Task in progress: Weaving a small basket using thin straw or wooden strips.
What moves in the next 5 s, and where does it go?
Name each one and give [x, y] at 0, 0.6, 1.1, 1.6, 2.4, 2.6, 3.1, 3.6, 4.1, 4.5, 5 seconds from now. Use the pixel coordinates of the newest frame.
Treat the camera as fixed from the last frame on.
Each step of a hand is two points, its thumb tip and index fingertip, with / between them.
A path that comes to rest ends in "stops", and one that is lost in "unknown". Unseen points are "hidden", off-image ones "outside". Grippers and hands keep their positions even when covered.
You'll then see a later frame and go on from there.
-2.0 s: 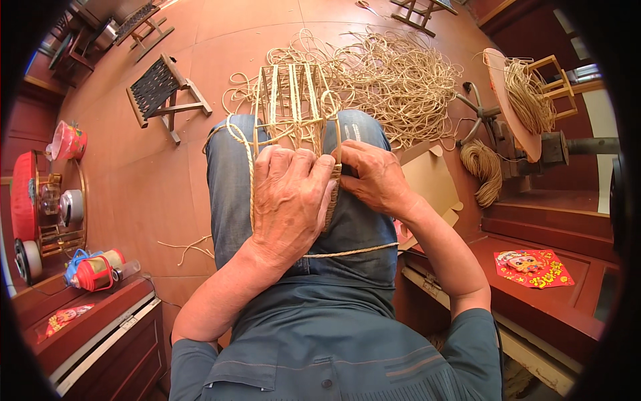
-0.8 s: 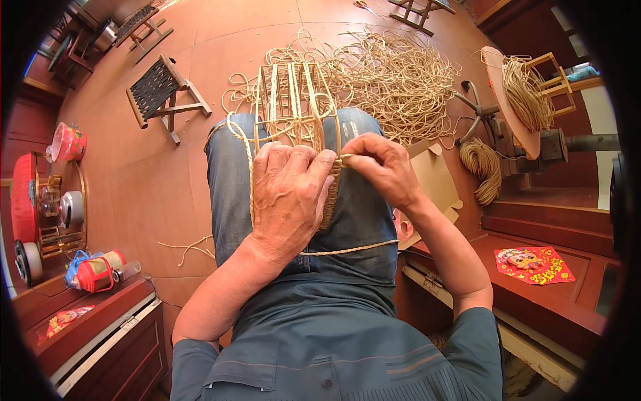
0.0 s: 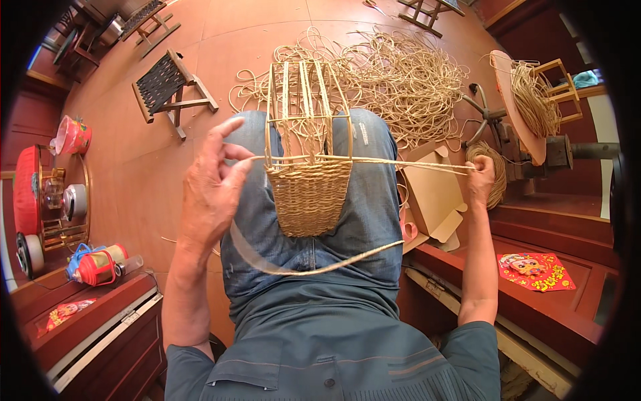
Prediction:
straw weaving cord: [386, 161] [371, 164] [344, 157] [408, 151] [370, 145] [406, 143] [243, 164] [380, 145] [364, 157] [344, 157] [343, 158]
left hand: [244, 165]/[239, 124] [86, 181]/[82, 175] [238, 171]/[238, 142] [253, 172]/[250, 144] [255, 168]/[252, 144] [257, 167]/[255, 143] [172, 160]/[173, 149] [170, 170]/[172, 160] [204, 165]/[208, 156] [266, 177]/[266, 163] [276, 175]/[279, 168]
right hand: [468, 161]/[474, 159] [501, 176]/[506, 178] [366, 164]/[361, 155] [490, 145]/[491, 145] [413, 140]/[411, 134] [499, 132]/[498, 132] [396, 145]/[394, 130] [461, 130]/[458, 126] [422, 134]/[419, 122] [361, 165]/[364, 161] [365, 160]/[369, 169]

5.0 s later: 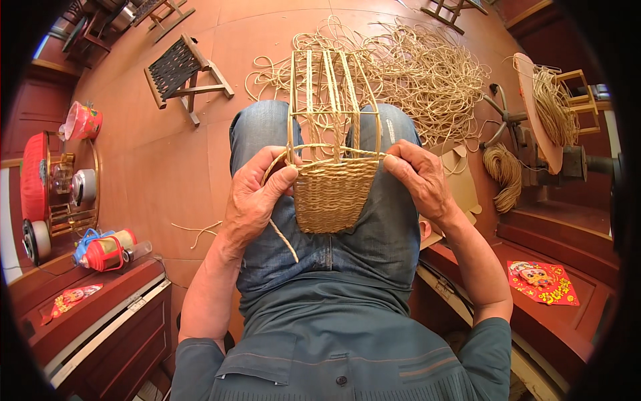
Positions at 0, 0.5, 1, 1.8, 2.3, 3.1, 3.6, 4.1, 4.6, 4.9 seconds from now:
partly woven straw basket: [334, 152] [336, 147] [331, 141] [332, 142] [332, 141] [328, 128] [332, 127] [333, 133] stops
straw weaving cord: [366, 153] [393, 155] [445, 157] [382, 196] [403, 132] [441, 182] [399, 150] [391, 137] stops
left hand: [296, 169]/[300, 161] [324, 178]/[333, 162] [389, 177]/[395, 165] [364, 180]/[366, 174] [358, 172]/[356, 168] [358, 168]/[357, 166] [354, 147]/[351, 144] [361, 130]/[359, 126] [357, 137]/[363, 95] [362, 132]/[368, 90]
right hand: [390, 159]/[393, 168] [417, 156]/[416, 173] [509, 136]/[511, 160] [392, 161]/[390, 154] [448, 122]/[446, 131] [506, 161]/[505, 161] [422, 175]/[421, 165] [369, 168]/[368, 149] [366, 167]/[367, 159] [366, 166]/[368, 159]

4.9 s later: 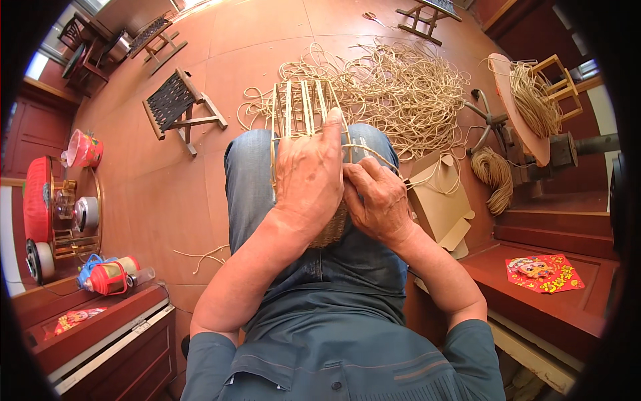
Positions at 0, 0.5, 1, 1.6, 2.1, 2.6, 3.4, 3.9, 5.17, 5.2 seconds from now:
straw weaving cord: [369, 150] [357, 147] [298, 132] [373, 177] [339, 159] [258, 180] [183, 191] [263, 169] [272, 143] [270, 143]
left hand: [338, 151]/[339, 113] [317, 169]/[325, 128] [254, 122]/[249, 122] [285, 150]/[280, 109] [286, 166]/[285, 114] [230, 177]/[238, 163] [83, 202]/[85, 204] [248, 173]/[246, 172] [184, 148]/[188, 145] [211, 143]/[217, 145]
right hand: [344, 182]/[345, 175] [344, 181]/[341, 169] [318, 198]/[308, 169] [306, 202]/[302, 171] [309, 199]/[302, 173] [307, 200]/[305, 174] [272, 188]/[288, 190] stops

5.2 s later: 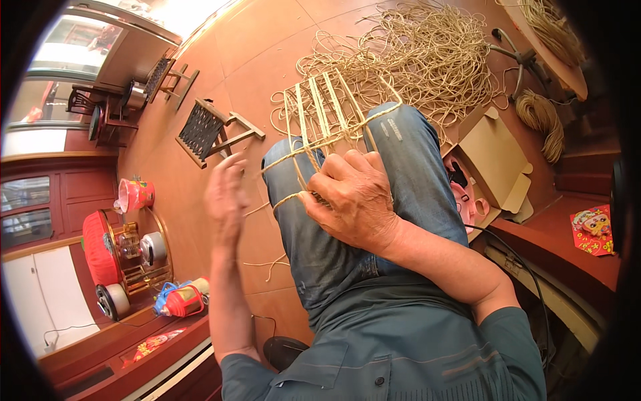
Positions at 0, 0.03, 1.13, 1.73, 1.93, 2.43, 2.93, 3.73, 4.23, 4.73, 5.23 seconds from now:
partly woven straw basket: [333, 150] [330, 151] [326, 149] [322, 155] [333, 157] [333, 159] [329, 158] [326, 163] [334, 166] stops
straw weaving cord: [290, 155] [288, 157] [288, 158] [252, 220] [281, 200] [275, 188] [270, 182] [319, 186] [357, 136] [326, 149] [319, 148]
left hand: [216, 180]/[220, 175] [237, 170]/[245, 169] [255, 185]/[254, 198] [215, 275]/[216, 278] [275, 227]/[276, 214] [300, 197]/[305, 183] [303, 191]/[306, 178] [307, 193]/[304, 186] [327, 180]/[327, 176] [333, 178]/[331, 177] [339, 179]/[332, 180]
right hand: [308, 198]/[321, 195] [307, 198]/[321, 195] [305, 198]/[320, 196] [306, 195]/[321, 195] [306, 194]/[318, 192] [319, 189]/[322, 184] [328, 182]/[315, 172] [345, 188]/[346, 182] [398, 108]/[403, 100] [350, 153]/[322, 127] [339, 158]/[313, 117]

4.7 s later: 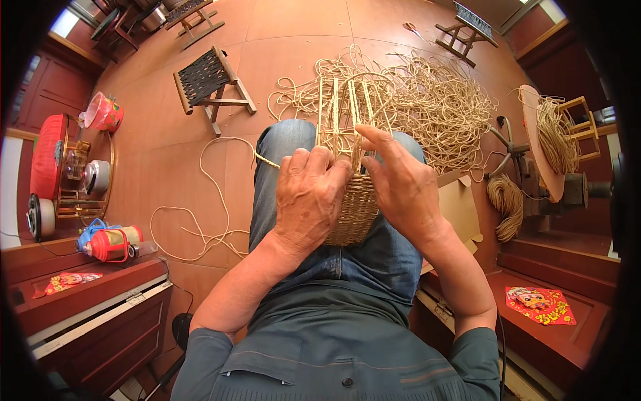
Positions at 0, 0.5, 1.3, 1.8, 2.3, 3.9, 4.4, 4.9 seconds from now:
partly woven straw basket: [351, 162] [348, 161] [351, 160] [350, 155] [351, 154] [362, 174] [367, 169] [363, 169]
straw weaving cord: [356, 145] [345, 141] [382, 122] [378, 128] [407, 158] [413, 119] [400, 138] [401, 134]
open cardboard box: [456, 211] [456, 211] [456, 211] [456, 211] [456, 211] [456, 211] [456, 211] [460, 234]
black power cable: [503, 346] [503, 346] [503, 346] [503, 346] [503, 346] [473, 274] [430, 301] [438, 309]
left hand: [344, 173]/[341, 171] [348, 176]/[341, 174] [365, 195]/[379, 168] [369, 190]/[381, 171] [386, 189]/[394, 172] [377, 168]/[361, 176] [366, 175]/[355, 185] [354, 167]/[344, 181]
right hand: [372, 158]/[365, 126] [357, 158]/[355, 114] [404, 133]/[413, 124] [395, 164]/[390, 141] [440, 169]/[436, 155] [520, 75]/[519, 75] [415, 241]/[417, 238] [377, 287]/[382, 283]

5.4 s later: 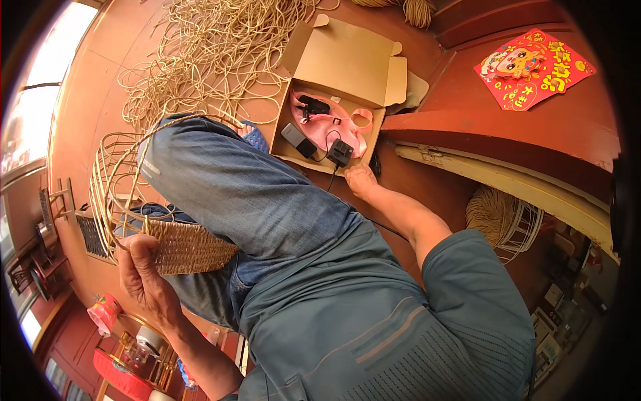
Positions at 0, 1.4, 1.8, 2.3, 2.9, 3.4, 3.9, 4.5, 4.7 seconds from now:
partly woven straw basket: [160, 219] [156, 221] [153, 220] [154, 216] [157, 215] [153, 219] [153, 216] [132, 231] [134, 234]
straw weaving cord: [145, 138] [137, 149] [138, 153] [136, 156] [141, 146] [136, 159] [142, 171] [132, 201] [143, 198]
open cardboard box: [339, 100] [328, 97] [327, 95] [336, 92] [332, 95] [316, 87] [326, 85] [240, 106] [240, 106]
left hand: [133, 244]/[151, 246] [135, 243]/[154, 247] [138, 242]/[156, 247] [142, 243]/[158, 246] [138, 244]/[155, 249] [140, 243]/[157, 249] [152, 241]/[165, 243] [156, 249]/[160, 243] [163, 251]/[163, 244]
right hand: [348, 181]/[349, 179] [367, 171]/[367, 169] [358, 167]/[357, 164] [324, 162]/[319, 169] [323, 170]/[320, 178] [328, 157]/[326, 161] [334, 166]/[341, 172] [180, 203]/[161, 186] [169, 209]/[147, 174]

